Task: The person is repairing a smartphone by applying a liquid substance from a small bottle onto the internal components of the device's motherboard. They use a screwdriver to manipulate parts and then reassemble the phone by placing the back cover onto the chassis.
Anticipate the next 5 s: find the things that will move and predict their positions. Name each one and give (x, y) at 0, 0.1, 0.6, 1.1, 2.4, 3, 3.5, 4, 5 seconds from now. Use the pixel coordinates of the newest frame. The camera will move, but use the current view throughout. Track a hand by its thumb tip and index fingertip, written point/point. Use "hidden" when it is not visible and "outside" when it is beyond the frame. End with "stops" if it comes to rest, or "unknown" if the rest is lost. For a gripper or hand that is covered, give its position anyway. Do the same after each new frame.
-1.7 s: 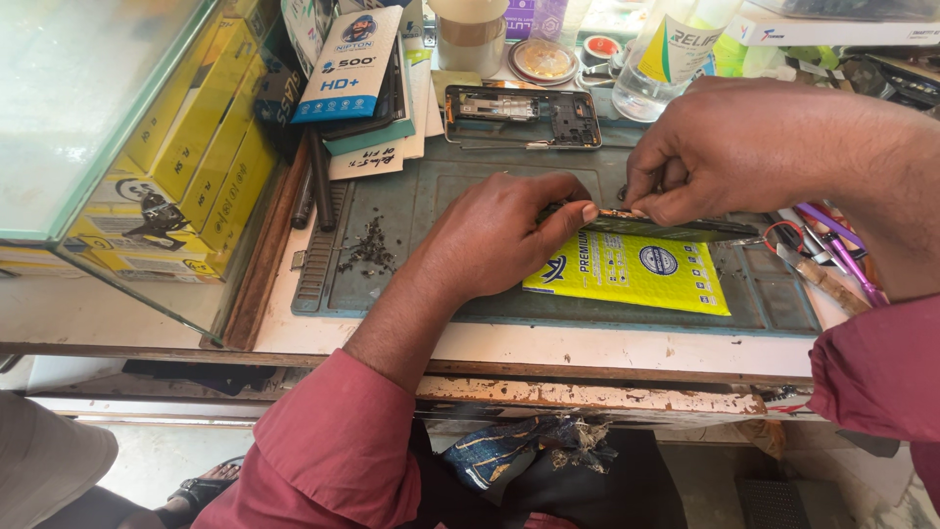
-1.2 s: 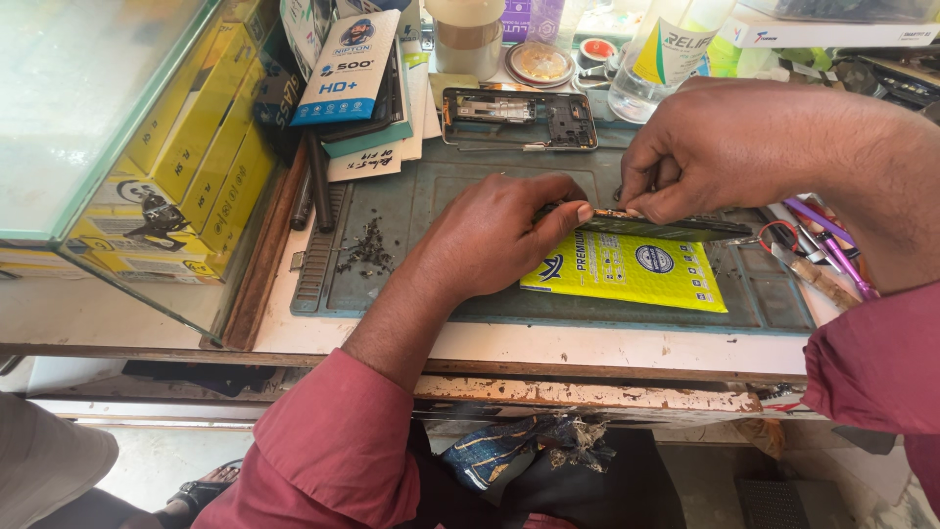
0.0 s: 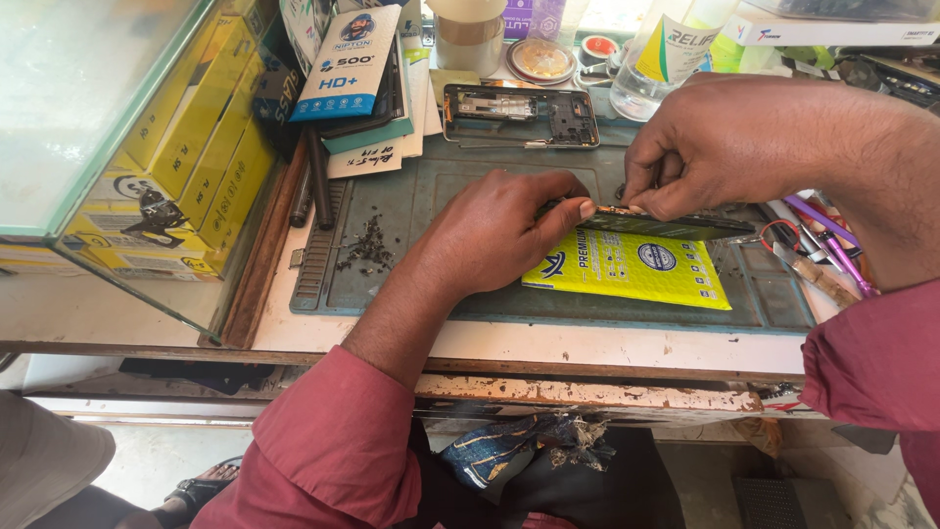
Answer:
opened smartphone: (649, 222) (650, 222) (651, 221) (648, 221) (648, 221) (645, 219) (632, 212) (630, 209) (636, 203)
yellow packaging sleeve: (627, 266) (627, 266) (627, 266) (627, 266) (627, 266) (627, 266) (627, 266) (627, 266) (616, 288)
left hand: (592, 206)/(584, 202) (593, 206)/(583, 202) (594, 205)/(586, 201) (594, 204)/(584, 200) (591, 204)/(584, 202) (590, 200)/(583, 201) (588, 196)/(581, 196) (604, 253)/(583, 192) (575, 250)/(599, 172)

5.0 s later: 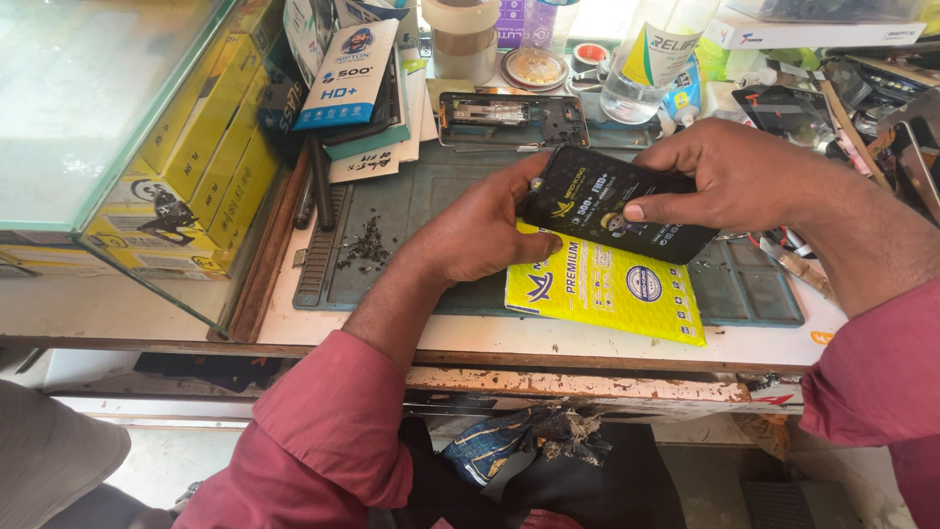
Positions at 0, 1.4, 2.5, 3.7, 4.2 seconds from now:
opened smartphone: (623, 204) (774, 87) (592, 501) (611, 463) (634, 407)
left hand: (565, 250)/(587, 175) (564, 219)/(579, 139) (491, 444)/(611, 404) (589, 440)/(613, 388) (645, 410)/(636, 352)
right hand: (626, 220)/(627, 212) (778, 128)/(760, 101) (667, 496)/(676, 426) outside/(672, 414) (645, 509)/(679, 355)

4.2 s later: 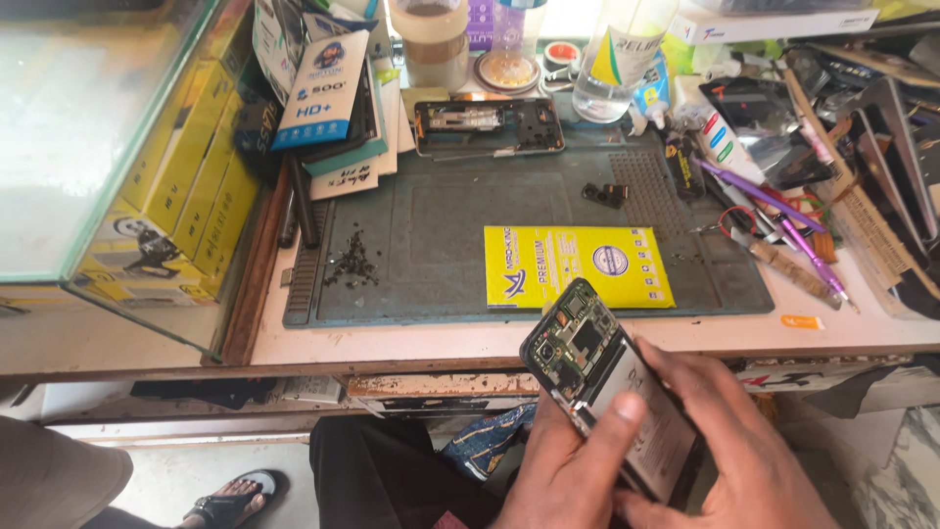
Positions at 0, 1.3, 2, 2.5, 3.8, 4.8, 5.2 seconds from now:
opened smartphone: (617, 400) (567, 260) stops
yellow packaging sleeve: (576, 266) (551, 292) (567, 292) stops
silver-capped precision screwdriver: hidden hidden hidden hidden (817, 217) (642, 170) (625, 180)
left hand: (623, 404)/(615, 348) (484, 296)/(476, 265) (488, 286)/(476, 259) (489, 292)/(477, 260) (483, 288)/(473, 254) stops
right hand: (632, 496)/(654, 348) (602, 313)/(572, 212) (813, 203)/(801, 180) (783, 244)/(795, 239) (800, 229)/(819, 226) (628, 194)/(603, 170) (612, 222)/(583, 187)

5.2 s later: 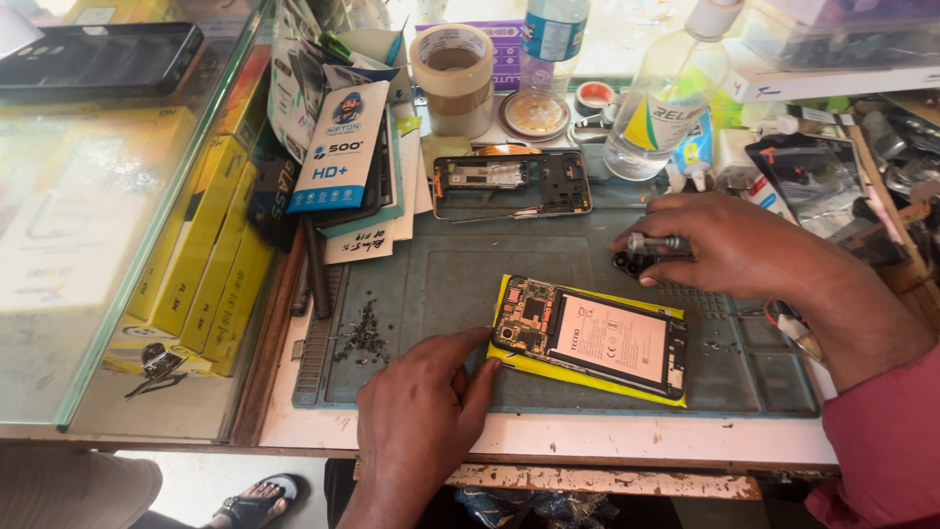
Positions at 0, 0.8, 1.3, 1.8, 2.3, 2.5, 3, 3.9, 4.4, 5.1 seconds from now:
silver-capped precision screwdriver: (656, 244) (615, 267) (606, 272) (596, 296) (591, 313) (589, 316) (577, 329) (569, 372) (567, 386) (580, 366)
small black camera cover bracket: (632, 263) (568, 286) (555, 299) (542, 300) (535, 319) (534, 319) (526, 330) (522, 338) (517, 334) (524, 327)
left hand: (488, 367)/(485, 326) (506, 304)/(507, 290) (530, 295)/(522, 296) (511, 291)/(507, 297) (501, 311)/(496, 315) (501, 311)/(497, 308) (494, 328)/(486, 326) (501, 350)/(488, 334) (501, 346)/(492, 324) (499, 334)/(498, 321)
right hand: (639, 289)/(610, 246) (592, 299)/(568, 264) (573, 300)/(563, 286) (569, 330)/(555, 291) (592, 326)/(550, 306) (591, 327)/(548, 307) (593, 336)/(545, 317) (576, 359)/(540, 343) (581, 363)/(533, 341) (583, 361)/(548, 332)

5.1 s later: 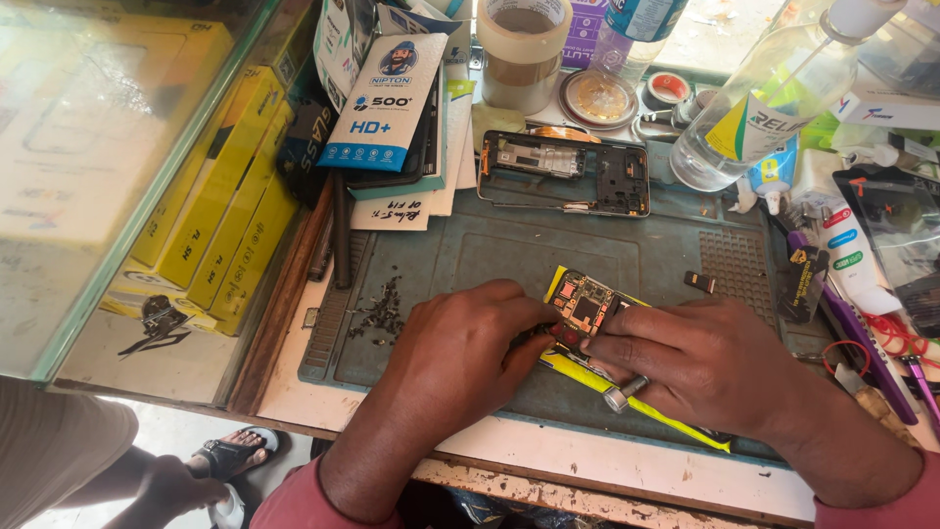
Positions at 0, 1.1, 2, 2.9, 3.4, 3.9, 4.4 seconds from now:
silver-capped precision screwdriver: (626, 391) (618, 358) (602, 359) (630, 349) (629, 351) stops
left hand: (547, 343)/(547, 328) (551, 334)/(545, 322) (537, 323)/(544, 313) (549, 328)/(549, 312) (545, 328)/(553, 312) (552, 333)/(551, 320) (544, 340)/(556, 318)
right hand: (627, 385)/(596, 348) (625, 365)/(593, 335) (615, 370)/(573, 330) (618, 369)/(597, 332) (613, 369)/(598, 332) (614, 366)/(590, 338) (596, 375)/(589, 335)

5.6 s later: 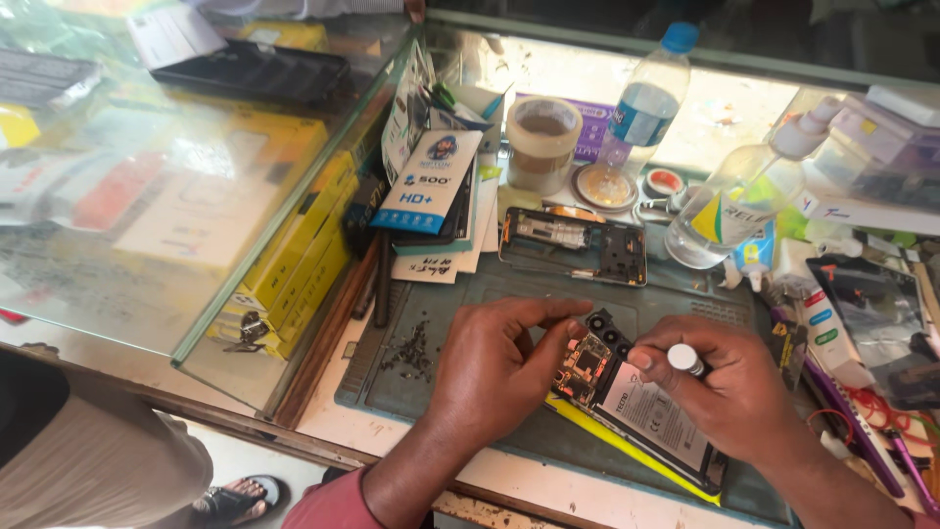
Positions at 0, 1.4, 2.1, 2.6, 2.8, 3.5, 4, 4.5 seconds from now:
silver-capped precision screwdriver: (686, 360) (690, 346) (702, 365) (707, 363) (709, 360) (702, 323) (710, 332) (685, 346)
small black camera cover bracket: (608, 332) (621, 326) (626, 330) (631, 332) (630, 342) (631, 334) (627, 337) (609, 341)
left hand: (572, 330)/(582, 307) (595, 332)/(607, 305) (594, 329)/(598, 313) (596, 328)/(601, 313) (601, 335)/(598, 325) (598, 332)/(600, 331) (594, 332)/(594, 327) (585, 339)/(590, 325)
right hand: (638, 363)/(640, 367) (642, 348)/(641, 366) (652, 359)/(660, 350) (657, 356)/(662, 350) (664, 353)/(664, 353) (673, 326)/(659, 335) (668, 338)/(652, 336) (648, 366)/(637, 347)

